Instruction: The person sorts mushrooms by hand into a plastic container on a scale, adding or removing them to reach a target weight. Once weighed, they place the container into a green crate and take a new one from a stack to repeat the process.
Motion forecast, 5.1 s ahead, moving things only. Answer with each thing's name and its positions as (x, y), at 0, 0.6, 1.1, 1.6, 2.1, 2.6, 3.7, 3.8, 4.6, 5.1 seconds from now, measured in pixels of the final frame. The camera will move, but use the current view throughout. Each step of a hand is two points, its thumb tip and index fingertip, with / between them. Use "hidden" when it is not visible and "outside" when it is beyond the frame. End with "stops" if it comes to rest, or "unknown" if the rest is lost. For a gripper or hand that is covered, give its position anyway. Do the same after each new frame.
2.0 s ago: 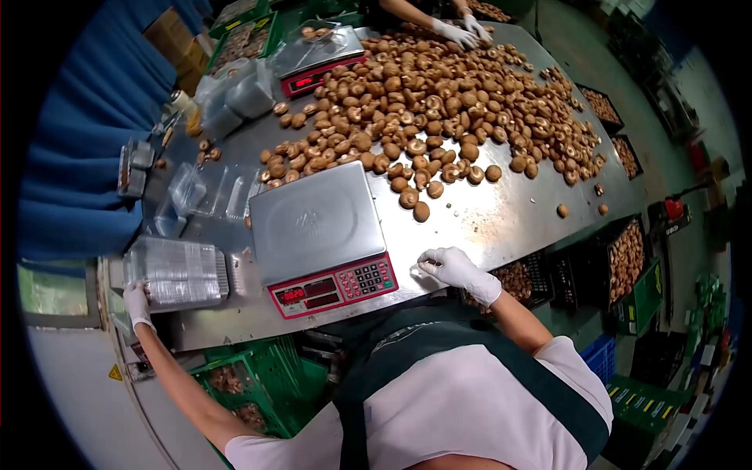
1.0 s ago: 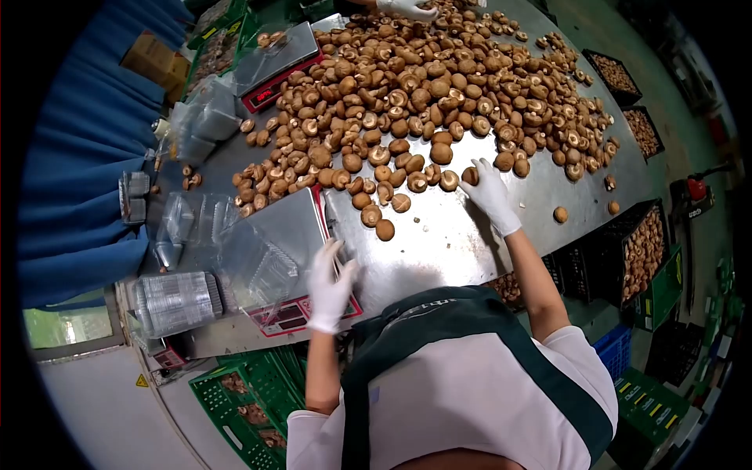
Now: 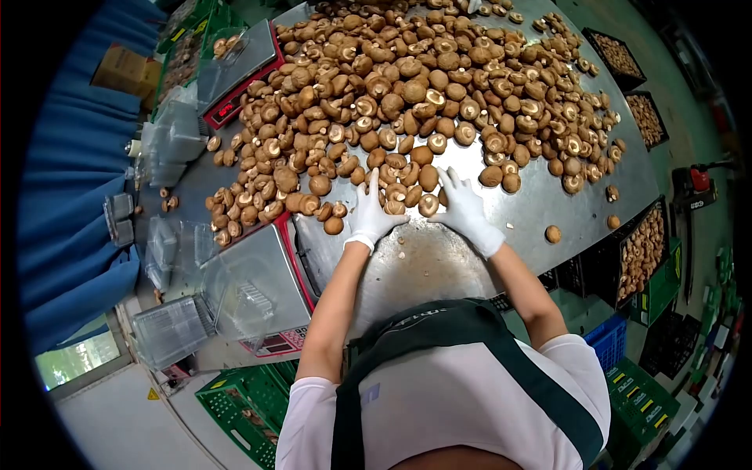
clear plastic clamshell container: (241, 298) (241, 298) (241, 298) (241, 298) (250, 277) (242, 288) stops
double handful of brown mushrooms: (408, 194) (403, 208) (302, 245) (228, 326) (247, 292) stops
small handful of brown mushrooms: hidden hidden (381, 189) (381, 189) (381, 189) (380, 189) (389, 245) (383, 264) (219, 328) (223, 310)
pair of brown mushrooms: (501, 179) (501, 179) (501, 179) (501, 179) (501, 179) (501, 179) (497, 166) (497, 164) (261, 285) hidden
left hand: (406, 220)/(371, 169) (409, 234)/(393, 192) (312, 277)/(275, 234) (243, 345)/(210, 314) (247, 299)/(213, 275) (387, 235)/(356, 187) (393, 236)/(396, 219) (381, 254)/(391, 241) (215, 328)/(196, 316) (233, 319)/(199, 305)
right hand: (432, 219)/(440, 166) (406, 229)/(404, 190) (308, 276)/(287, 235) (235, 338)/(207, 304) (408, 294)/(404, 283) (409, 182)/(407, 159) (481, 171)/(511, 173) (481, 171)/(504, 170) (263, 299)/(254, 272) (260, 290)/(237, 262)

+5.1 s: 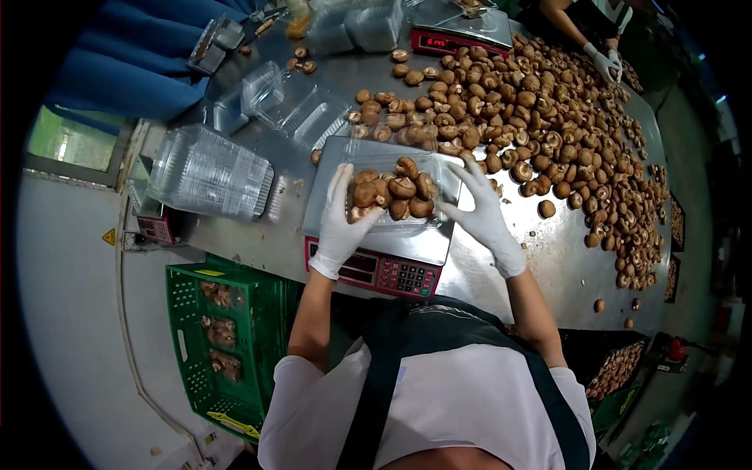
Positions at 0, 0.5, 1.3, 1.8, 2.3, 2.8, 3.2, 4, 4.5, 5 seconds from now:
clear plastic clamshell container: (394, 188) (394, 188) (394, 188) (395, 195) (394, 201) (399, 204) (371, 279) (299, 323) (229, 346) (214, 401)
double handful of brown mushrooms: (402, 194) (402, 194) (402, 194) (402, 194) (399, 202) (402, 204) (370, 282) (295, 327) (228, 347) (214, 400)
small handful of brown mushrooms: (365, 194) (371, 205) (371, 205) (371, 205) (373, 205) (374, 211) (337, 289) (276, 339) hidden hidden
left hand: (379, 211)/(350, 167) (337, 202)/(331, 168) (345, 178)/(330, 161) (326, 113)/(334, 114) (353, 234)/(345, 215) (355, 244)/(353, 235) (328, 269)/(313, 257) (262, 323)/(246, 316) (229, 362)/(230, 344) (200, 398)/(202, 403)
right hand: (442, 204)/(450, 164) (471, 204)/(475, 186) (459, 167)/(464, 148) (519, 210)/(529, 193) (442, 220)/(445, 212) (446, 242)/(448, 235) (426, 259)/(420, 258) (332, 289)/(322, 291) (298, 346)/(290, 342) (325, 319)/(322, 314)

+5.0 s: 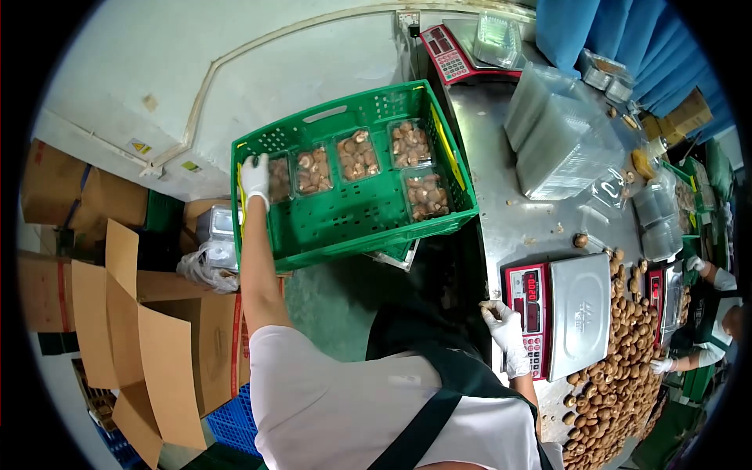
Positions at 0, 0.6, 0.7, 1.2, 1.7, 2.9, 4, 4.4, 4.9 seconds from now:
clear plastic clamshell container: (276, 179) (301, 190) (301, 190) hidden hidden hidden hidden hidden hidden
clear plastic clamshell container: hidden hidden hidden hidden (639, 235) (579, 301) stops
double handful of brown mushrooms: (277, 179) (301, 190) (301, 190) hidden hidden hidden hidden hidden hidden
brown mushroom: hidden hidden hidden (574, 379) (574, 379) (574, 379) (568, 382) (556, 399) outside
left hand: (266, 155)/(255, 157) (578, 155)/(584, 136) (595, 164)/(601, 141) (574, 111)/(566, 110) (621, 258)/(623, 259) (444, 352)/(443, 350) (458, 364)/(466, 360) (460, 362)/(466, 355) (461, 359)/(463, 352)
right hand: (482, 310)/(482, 304) (501, 340)/(503, 334) (506, 348)/(507, 342) (514, 388)/(512, 385) (527, 412)/(524, 409) (578, 399)/(576, 397) (563, 383)/(571, 382) (552, 401)/(556, 399) outside

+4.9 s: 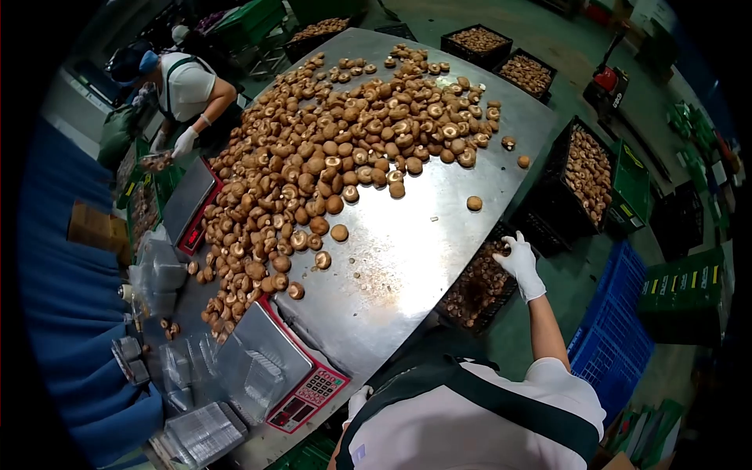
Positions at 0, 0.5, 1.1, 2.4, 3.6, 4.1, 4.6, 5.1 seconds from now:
large bunch of brown mushrooms: hidden hidden hidden hidden (320, 161) (316, 179) (319, 244) (333, 295)
left hand: (376, 396)/(371, 395) (379, 394)/(375, 394) (369, 369)/(367, 370) (249, 469)/(208, 443) (218, 171)/(215, 167) (330, 194)/(312, 172) (345, 268)/(318, 248) (363, 327)/(345, 316)
right hand: (494, 255)/(501, 241) (470, 167)/(481, 160) (419, 161)/(425, 146) (478, 171)/(484, 166) (330, 145)/(336, 128) (328, 178)/(324, 163) (343, 255)/(334, 235) (378, 302)/(365, 292)

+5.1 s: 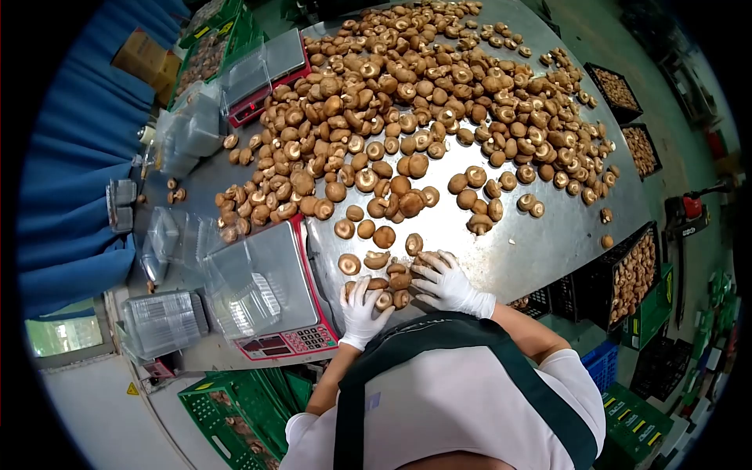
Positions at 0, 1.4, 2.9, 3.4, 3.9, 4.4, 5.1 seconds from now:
large bunch of brown mushrooms: (395, 280) (420, 305) stops
few small brown mushrooms: hidden hidden (438, 268) (432, 268) (397, 235) (553, 327) hidden
left hand: (388, 304)/(377, 286) (374, 307)/(360, 291) (400, 291)/(390, 265) (368, 244)/(356, 226) (352, 280)/(337, 263) (376, 271)/(365, 250) (406, 309)/(400, 278)
right hand: (421, 294)/(415, 277) (387, 215)/(380, 201) (476, 201)/(469, 203) (435, 275)/(429, 260) (399, 243)/(398, 234) (541, 305)/(542, 290) (477, 242)/(469, 233)

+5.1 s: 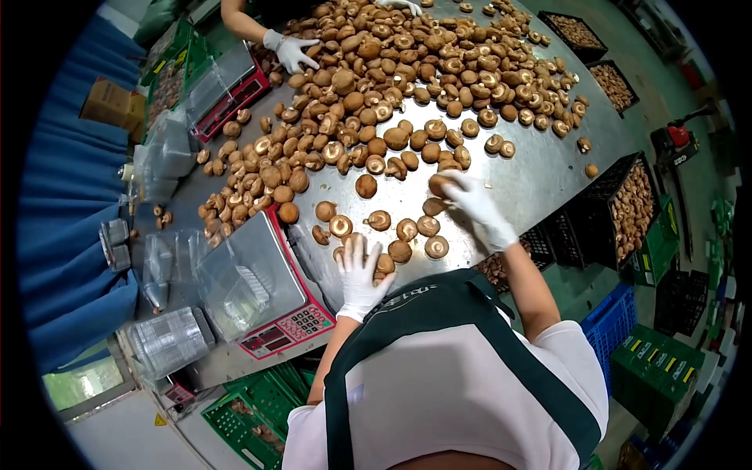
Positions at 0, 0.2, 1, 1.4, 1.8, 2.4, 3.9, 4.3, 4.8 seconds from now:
large bunch of brown mushrooms: (388, 241) (389, 236) (376, 230) (386, 239) (386, 239) (386, 239) (386, 239) (380, 240) (366, 238)
dark brown mushroom: (441, 184) (514, 216) hidden hidden hidden hidden hidden hidden hidden
brown mushroom: hidden hidden hidden (417, 174) (487, 198) hidden hidden hidden hidden
left hand: (392, 273)/(378, 242) (405, 260)/(395, 224) (398, 243)/(388, 217) (400, 191)/(395, 158) (362, 239)/(347, 216) (349, 222)/(325, 202) (352, 259)/(328, 234) (382, 294)/(339, 259) (367, 291)/(325, 266)
right hand: (444, 188)/(435, 182) (518, 206)/(512, 210) (413, 227)/(416, 205) (418, 176)/(417, 165) (489, 196)/(489, 191) (474, 158)/(478, 147) (443, 231)/(442, 191) (435, 242)/(432, 190) (402, 254)/(390, 244)

